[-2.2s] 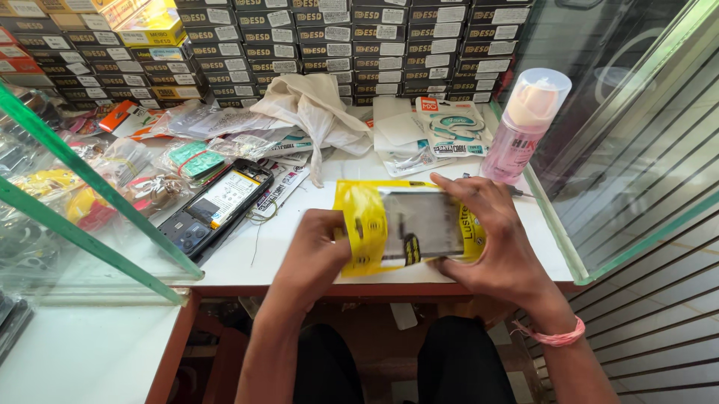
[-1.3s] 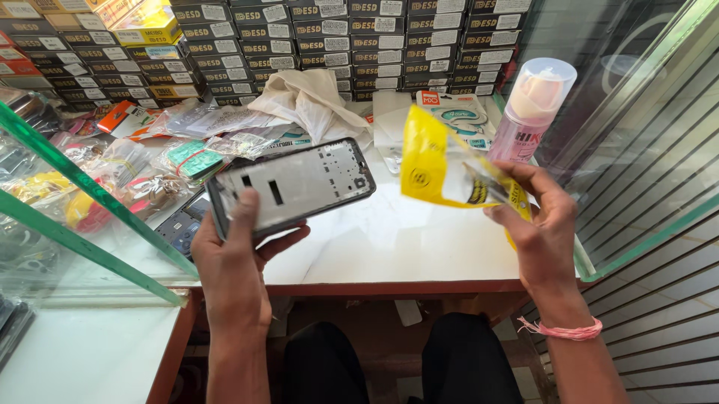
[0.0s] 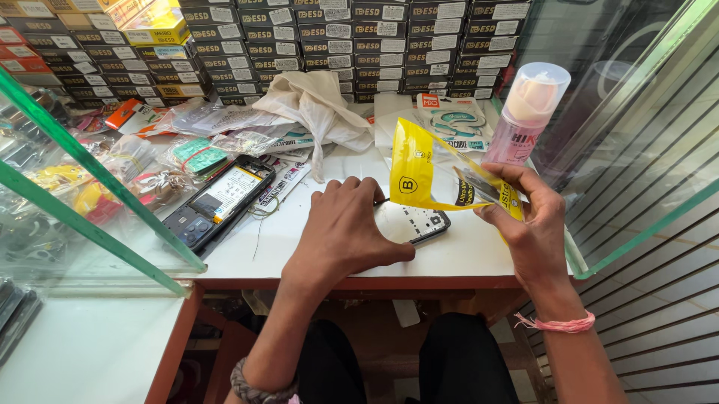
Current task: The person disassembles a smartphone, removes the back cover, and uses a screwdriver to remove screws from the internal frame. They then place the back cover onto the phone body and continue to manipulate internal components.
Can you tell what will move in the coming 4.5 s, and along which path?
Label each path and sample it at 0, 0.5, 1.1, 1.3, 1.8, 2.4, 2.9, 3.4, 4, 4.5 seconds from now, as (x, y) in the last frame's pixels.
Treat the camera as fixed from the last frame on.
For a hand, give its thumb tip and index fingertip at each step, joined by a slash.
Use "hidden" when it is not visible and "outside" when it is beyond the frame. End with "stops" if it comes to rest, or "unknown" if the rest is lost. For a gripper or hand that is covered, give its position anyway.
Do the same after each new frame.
yellow and clear plastic pouch: (452, 177) (451, 179) (455, 174) (456, 174) (428, 213) (437, 212) (432, 200) (408, 220) (411, 168) (402, 164)
black and silver phone mid-frame: (388, 222) (380, 216) (357, 194) (358, 194) (320, 206) stops
silver phone battery with yellow edges: hidden hidden hidden hidden (414, 209) hidden hidden (417, 214) (397, 191) (386, 187)
black plastic motherboard cover: hidden hidden hidden hidden (452, 208) (434, 211) (425, 199) (419, 206) (376, 200) (368, 200)
left hand: (408, 253)/(373, 209) (415, 238)/(368, 200) (385, 209)/(367, 179) (383, 212)/(376, 185) (357, 178)/(356, 171) (433, 241)/(418, 159) (433, 232)/(420, 155) (357, 229)/(340, 176) (402, 266)/(358, 178) (395, 256)/(344, 172)
right hand: (479, 207)/(484, 170) (478, 206)/(483, 171) (481, 206)/(488, 171) (483, 207)/(488, 171) (457, 228)/(469, 168) (447, 227)/(477, 151) (490, 185)/(491, 159) (469, 199)/(476, 168) (450, 116)/(456, 93) (408, 164)/(397, 116)

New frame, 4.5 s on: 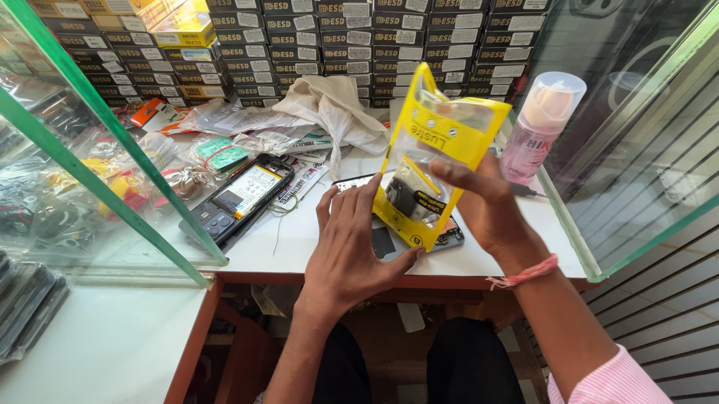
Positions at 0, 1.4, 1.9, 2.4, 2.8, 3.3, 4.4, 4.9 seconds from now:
yellow and clear plastic pouch: (433, 166) (451, 160) (450, 166) (457, 168) (453, 168) (447, 170) (441, 167) (434, 179)
silver phone battery with yellow edges: (416, 189) (425, 190) (429, 192) (438, 184) (434, 187) (429, 190) (417, 191) (401, 204)
black plastic motherboard cover: (404, 199) (383, 236) (381, 246) stops
left hand: (420, 256)/(373, 173) (387, 221)/(378, 207) (384, 214)/(374, 212) (389, 224)/(383, 208) (390, 223)/(381, 200) (391, 222)/(375, 205) (377, 216)/(373, 212) (365, 224)/(365, 217)
right hand: (440, 167)/(428, 121) (483, 126)/(419, 123) (487, 127)/(419, 129) (502, 130)/(440, 127) (498, 130)/(437, 128) (494, 129)/(434, 128) (494, 131)/(440, 120) (470, 142)/(445, 133)

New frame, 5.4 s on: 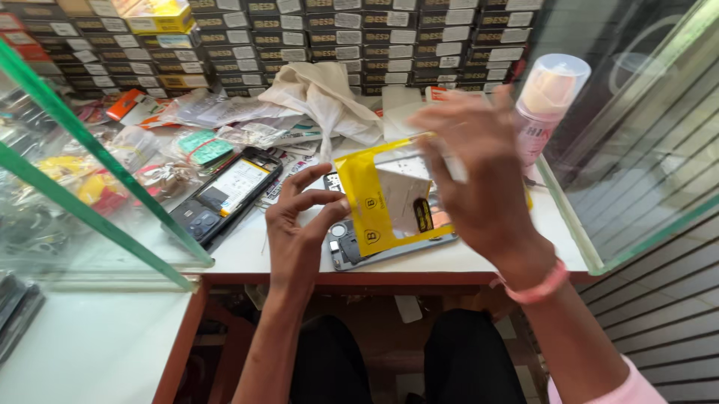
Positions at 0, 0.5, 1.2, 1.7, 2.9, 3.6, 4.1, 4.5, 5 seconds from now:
yellow and clear plastic pouch: (416, 196) (431, 220) (493, 136) (422, 83) (448, 104) stops
black and silver phone mid-frame: (380, 184) (380, 184) (380, 184) (380, 184) (380, 184) (385, 181) (366, 152) (399, 196) (433, 221)
silver phone battery with yellow edges: (393, 196) (389, 221) (350, 190) (364, 207) (482, 188) (486, 199) (487, 201) (488, 221) (488, 221)
left hand: (346, 209)/(348, 203) (348, 214)/(351, 213) (320, 192)/(323, 197) (331, 200)/(335, 205) (342, 199)/(339, 183) (367, 207)/(337, 177) (353, 167)/(349, 154) (381, 228)/(385, 219) (390, 265)/(420, 245)
right hand: (429, 151)/(427, 129) (405, 164)/(411, 172) (551, 95)/(537, 106) (469, 108)/(448, 111) (458, 198)/(489, 177) (457, 203)/(493, 175) (488, 183)/(504, 171) (476, 191)/(485, 168) (504, 197)/(492, 196)

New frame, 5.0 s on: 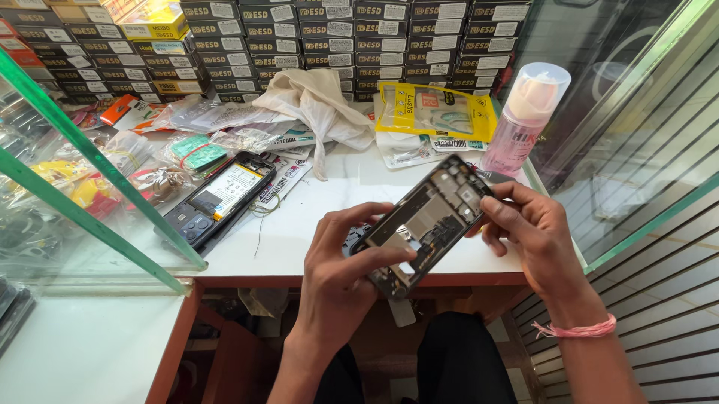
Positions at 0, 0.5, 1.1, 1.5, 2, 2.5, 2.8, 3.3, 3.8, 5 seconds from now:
black and silver phone mid-frame: (425, 226) (446, 187) (441, 192) (437, 184) (448, 178) (439, 180) (436, 181) (436, 187) (435, 184) (431, 189)
left hand: (382, 268)/(411, 248) (440, 206)/(423, 184) (444, 214)/(418, 201) (439, 200)/(423, 193) (352, 183)/(347, 180) (398, 174)/(393, 171) (402, 165)/(393, 168) (400, 172)/(392, 179) (341, 153)/(335, 163) (370, 192)/(372, 175)
right hand: (493, 202)/(482, 201) (502, 197)/(510, 198) (496, 200)/(501, 201) (495, 196)/(499, 200) (509, 188)/(508, 191) (498, 197)/(496, 197) (489, 209)/(495, 206) (488, 211)/(489, 210) (495, 200)/(494, 198) (488, 201)/(485, 198)

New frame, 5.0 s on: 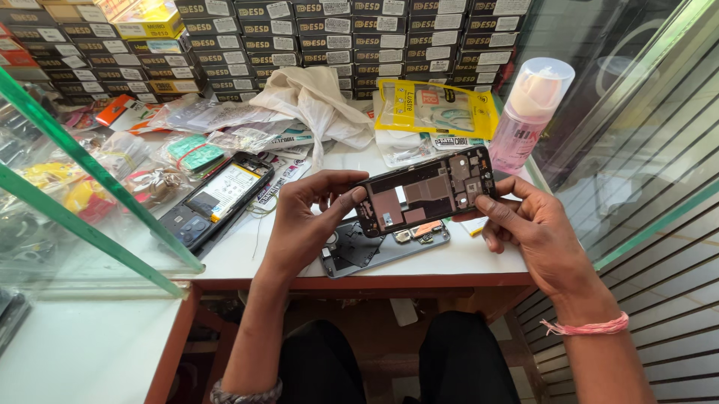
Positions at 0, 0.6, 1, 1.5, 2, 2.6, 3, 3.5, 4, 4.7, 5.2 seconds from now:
black and silver phone mid-frame: (425, 192) (423, 194) (428, 193) (432, 193) (423, 195) (361, 165) (354, 164) (359, 140) (365, 152) (391, 193) (388, 195)
small screwdriver with red-ringed cap: hidden hidden hidden hidden hidden (494, 174) (503, 167) (502, 196) (492, 209) (443, 213) (418, 222)
left hand: (363, 196)/(365, 178) (363, 198)/(365, 181) (363, 198)/(364, 182) (364, 201)/(366, 183) (364, 202)/(365, 184) (312, 164)/(316, 166) (313, 163)/(308, 159) (345, 193)/(325, 168) (352, 197)/(355, 172) (377, 215)/(376, 173) (376, 216)/(375, 174)
right hand: (482, 202)/(480, 199) (481, 204)/(478, 199) (484, 204)/(480, 197) (490, 201)/(485, 195) (484, 200)/(479, 196) (512, 166)/(518, 162) (506, 181)/(516, 168) (476, 194)/(483, 185) (476, 207)/(456, 190) (413, 206)/(418, 182) (394, 212)/(398, 182)

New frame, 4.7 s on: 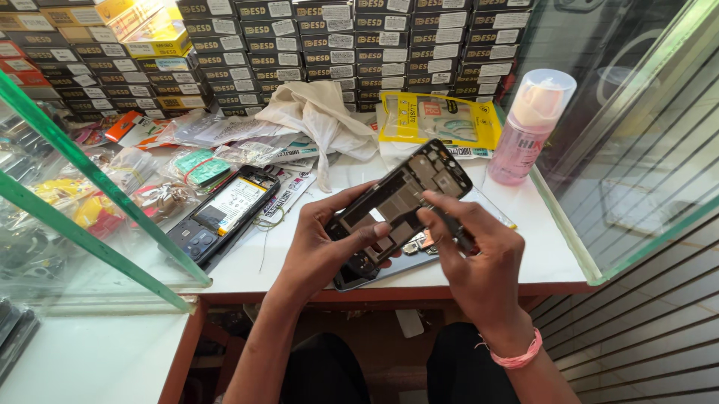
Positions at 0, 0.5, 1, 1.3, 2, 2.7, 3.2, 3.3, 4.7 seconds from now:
black and silver phone mid-frame: (399, 205) (396, 207) (396, 209) (396, 209) (388, 203) (376, 184) (353, 191) (353, 190) (335, 187)
small screwdriver with red-ringed cap: (452, 226) (426, 235) (420, 234) (407, 241) (477, 207) (466, 210) (502, 207) (507, 205) (501, 203)
left hand: (385, 228)/(382, 186) (384, 229)/(382, 186) (385, 230)/(383, 189) (384, 230)/(383, 186) (382, 227)/(376, 188) (376, 224)/(358, 181) (348, 213)/(347, 182) (347, 214)/(346, 182) (312, 191)/(332, 181)
right hand: (421, 219)/(425, 195) (402, 225)/(405, 196) (404, 223)/(404, 194) (394, 229)/(391, 197) (461, 206)/(458, 188) (452, 211)/(446, 201) (488, 207)/(498, 192) (494, 206)/(503, 189) (419, 248)/(414, 218)

